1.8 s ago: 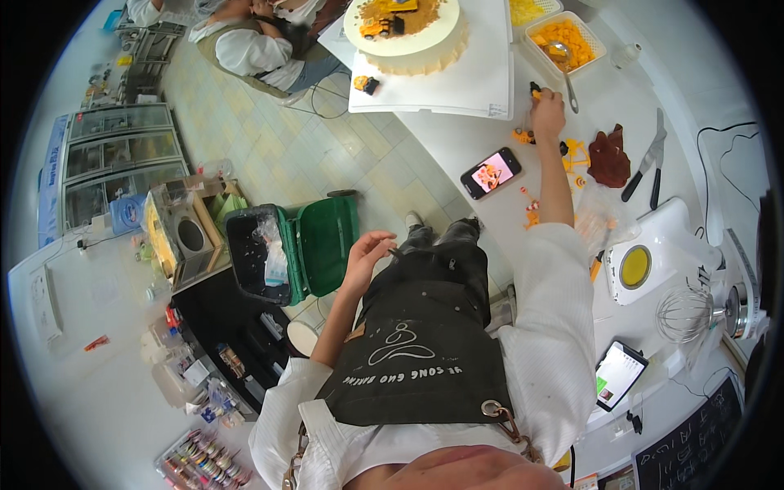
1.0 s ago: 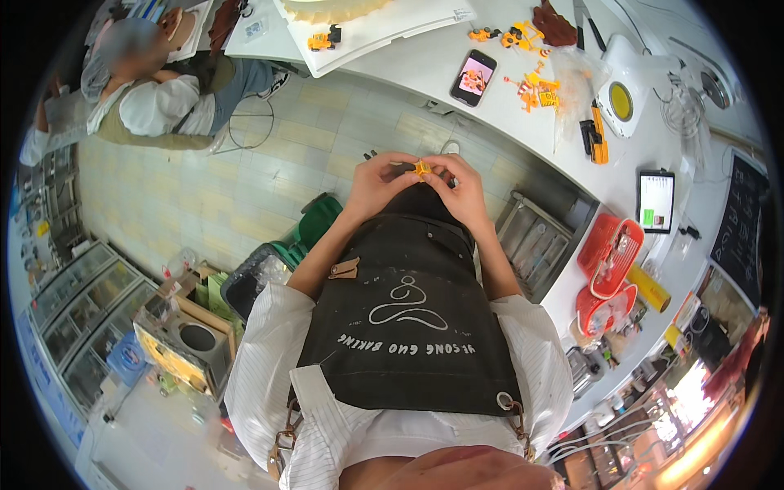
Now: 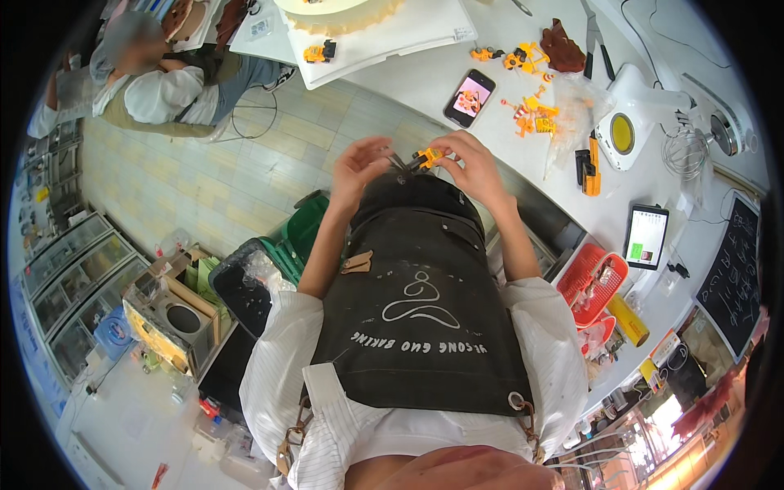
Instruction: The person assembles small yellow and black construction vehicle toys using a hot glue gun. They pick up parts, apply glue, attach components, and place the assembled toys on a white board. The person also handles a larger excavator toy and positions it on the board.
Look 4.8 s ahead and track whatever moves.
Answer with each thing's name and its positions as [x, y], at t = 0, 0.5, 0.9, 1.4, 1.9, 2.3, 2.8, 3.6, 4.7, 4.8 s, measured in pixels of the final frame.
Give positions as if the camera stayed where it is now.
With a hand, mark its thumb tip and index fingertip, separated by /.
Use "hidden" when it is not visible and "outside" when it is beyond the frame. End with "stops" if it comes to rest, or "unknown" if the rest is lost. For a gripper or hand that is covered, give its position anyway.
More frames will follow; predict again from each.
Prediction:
yellow and black toy excavator: [428, 158] [411, 69] [372, 44] [366, 46] [364, 48] [374, 103] [418, 238] [454, 388] [428, 434] [427, 434]
left hand: [385, 163]/[380, 139] [334, 93]/[335, 72] [328, 93]/[332, 71] [327, 93]/[331, 71] [330, 94]/[332, 72] [355, 131]/[360, 103] [408, 235]/[423, 227] [451, 393]/[456, 388] [429, 430]/[433, 428] [427, 430]/[431, 427]
right hand: [439, 160]/[435, 146] [425, 72]/[421, 58] [390, 43]/[378, 31] [388, 44]/[373, 33] [389, 47]/[369, 35] [393, 105]/[383, 86] [426, 247]/[407, 226] [460, 387]/[463, 381] [437, 439]/[439, 439] [436, 438]/[438, 438]

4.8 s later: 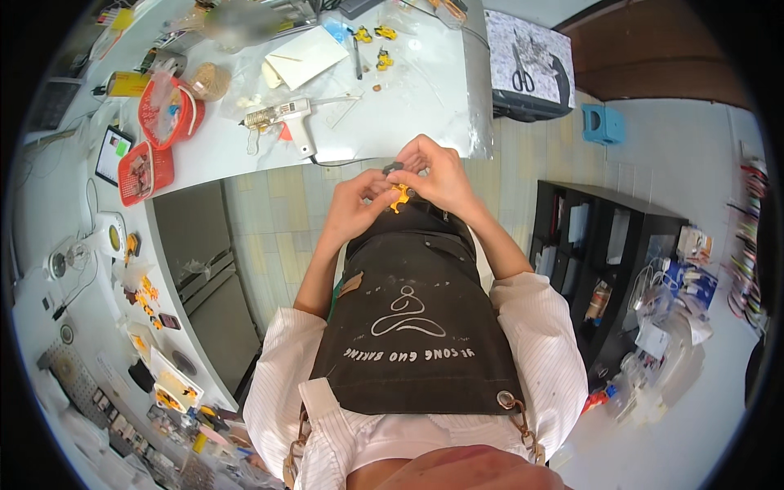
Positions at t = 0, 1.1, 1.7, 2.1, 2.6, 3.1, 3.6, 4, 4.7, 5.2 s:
yellow and black toy excavator: [399, 194] [423, 159] [292, 234] [230, 298] [212, 286] [236, 227] [321, 131] [278, 91] [222, 96] [213, 202]
white hot glue gun: [284, 116] [284, 116] [293, 119] [288, 88] [315, 62] [318, 74] [320, 72] [374, 72] [413, 60] [287, 144]
clear plastic sheet: [330, 111] [330, 111] [321, 111] [315, 110] [307, 110] [313, 101] [328, 85] [311, 72] hidden hidden
left hand: [394, 194]/[392, 183] [414, 166]/[399, 145] [287, 245]/[271, 231] [231, 309]/[217, 298] [209, 298]/[197, 283] [232, 236]/[218, 212] [310, 138]/[317, 110] [267, 100]/[271, 76] [213, 99]/[210, 84] [205, 214]/[197, 191]
right hand: [392, 174]/[401, 161] [409, 135]/[397, 130] [303, 149]/[318, 130] [306, 105]/[310, 96] [323, 91]/[314, 68] [359, 97]/[340, 78] [388, 95]/[379, 89] [437, 104]/[432, 105] [451, 118]/[439, 108] [361, 174]/[354, 163]

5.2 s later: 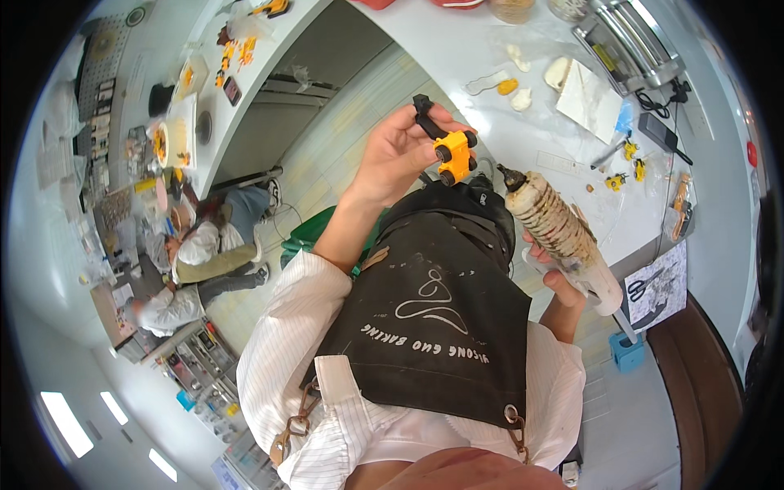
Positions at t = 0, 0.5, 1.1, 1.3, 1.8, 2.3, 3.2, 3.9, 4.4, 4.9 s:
yellow and black toy excavator: [451, 149] [425, 169] [434, 173] [436, 173] [433, 168] [437, 167] hidden [436, 165] [427, 161] [427, 162]
white hot glue gun: [561, 239] [517, 247] [515, 253] [515, 251] [519, 243] [524, 249] [521, 243] [530, 239] [529, 234] [528, 231]
left hand: [433, 150]/[445, 111] [412, 175]/[412, 141] [419, 179]/[417, 148] [421, 179]/[420, 148] [418, 175]/[417, 144] [419, 170]/[420, 140] unknown
right hand: [540, 280]/[542, 256] [506, 276]/[521, 239] [501, 275]/[509, 241] [502, 273]/[509, 239] [499, 261]/[528, 208] [501, 266]/[509, 235] [498, 264]/[522, 213] [521, 270]/[527, 237] [527, 265]/[524, 252] [525, 263]/[523, 225]

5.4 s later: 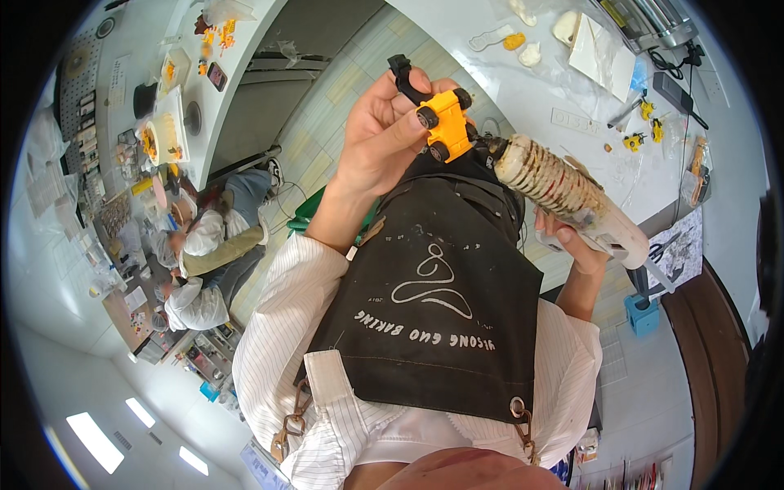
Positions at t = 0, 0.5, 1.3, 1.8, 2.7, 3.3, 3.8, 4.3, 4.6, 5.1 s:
yellow and black toy excavator: [445, 122] [444, 121] [433, 79] [466, 83] [426, 83] [342, 128] [243, 131] [191, 132] [169, 114] [155, 130]
white hot glue gun: [570, 200] [569, 201] [587, 221] [579, 236] [596, 206] [686, 172] [686, 172] hidden hidden hidden
left hand: [418, 121]/[423, 83] [421, 121]/[425, 82] [415, 90]/[415, 44] [446, 81]/[453, 52] [401, 90]/[407, 57] [311, 137]/[314, 106] [225, 142]/[230, 124] [178, 140]/[185, 129] [159, 131]/[162, 116] [154, 155]/[138, 151]
right hand: [555, 233]/[550, 199] [550, 231]/[554, 184] [573, 243]/[578, 216] [572, 238]/[570, 230] [602, 213]/[617, 225] [382, 91]/[373, 101] [247, 124]/[250, 127] [190, 123]/[195, 131] [166, 111]/[176, 118] [152, 124]/[155, 136]

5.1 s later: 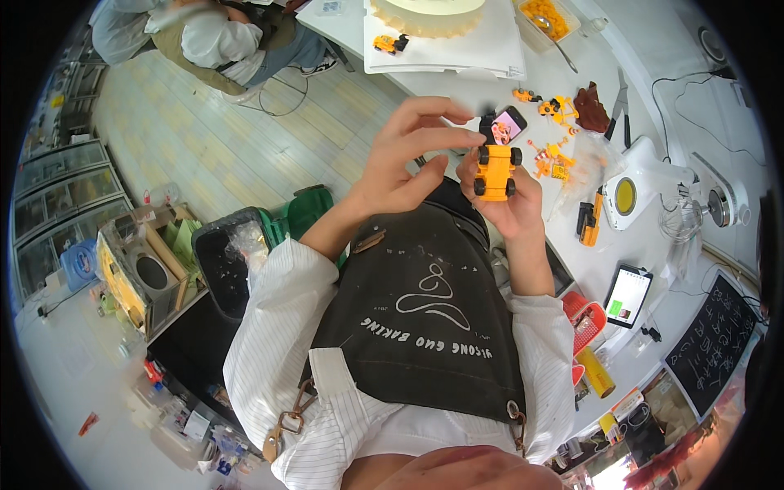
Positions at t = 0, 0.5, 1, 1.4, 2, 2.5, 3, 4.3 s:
yellow and black toy excavator: [495, 169] [479, 151] [496, 154] [561, 113] [666, 50] hidden hidden hidden
left hand: [436, 159]/[476, 138] [412, 137]/[458, 114] [435, 142]/[486, 122] [445, 123]/[491, 88] [490, 74]/[604, 24] unknown
right hand: [511, 167]/[477, 149] [495, 146]/[458, 131] [515, 152]/[481, 127] [577, 123]/[568, 94] [692, 84]/[693, 41] unknown

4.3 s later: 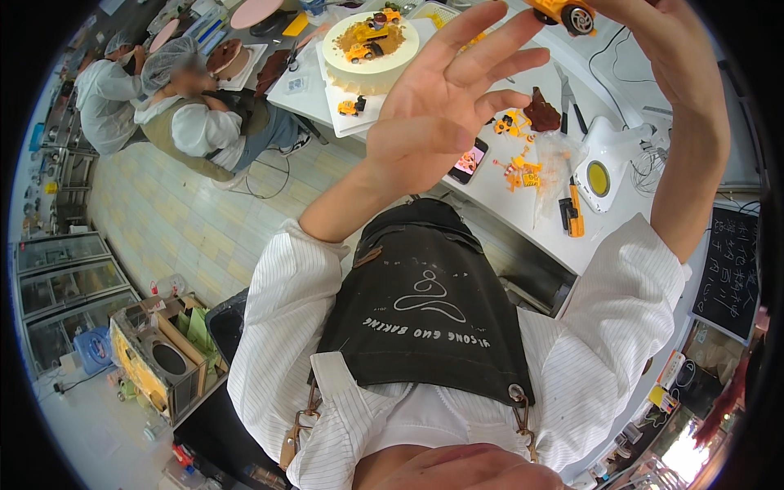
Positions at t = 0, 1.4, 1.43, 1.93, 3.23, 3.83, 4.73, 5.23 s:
yellow and black toy excavator: [560, 11] [461, 69] [464, 73] [461, 85] [404, 103] [405, 105] [397, 105] [398, 105]
left hand: [468, 124]/[486, 5] [356, 195]/[361, 166] [352, 198]/[356, 170] [323, 182]/[328, 178] [324, 150]/[339, 146] stops
right hand: outside [478, 73]/[478, 55] [479, 75]/[480, 59] [472, 89]/[466, 73] [418, 103]/[408, 94] [417, 104]/[408, 95] [410, 105]/[400, 95] [410, 105]/[400, 95]

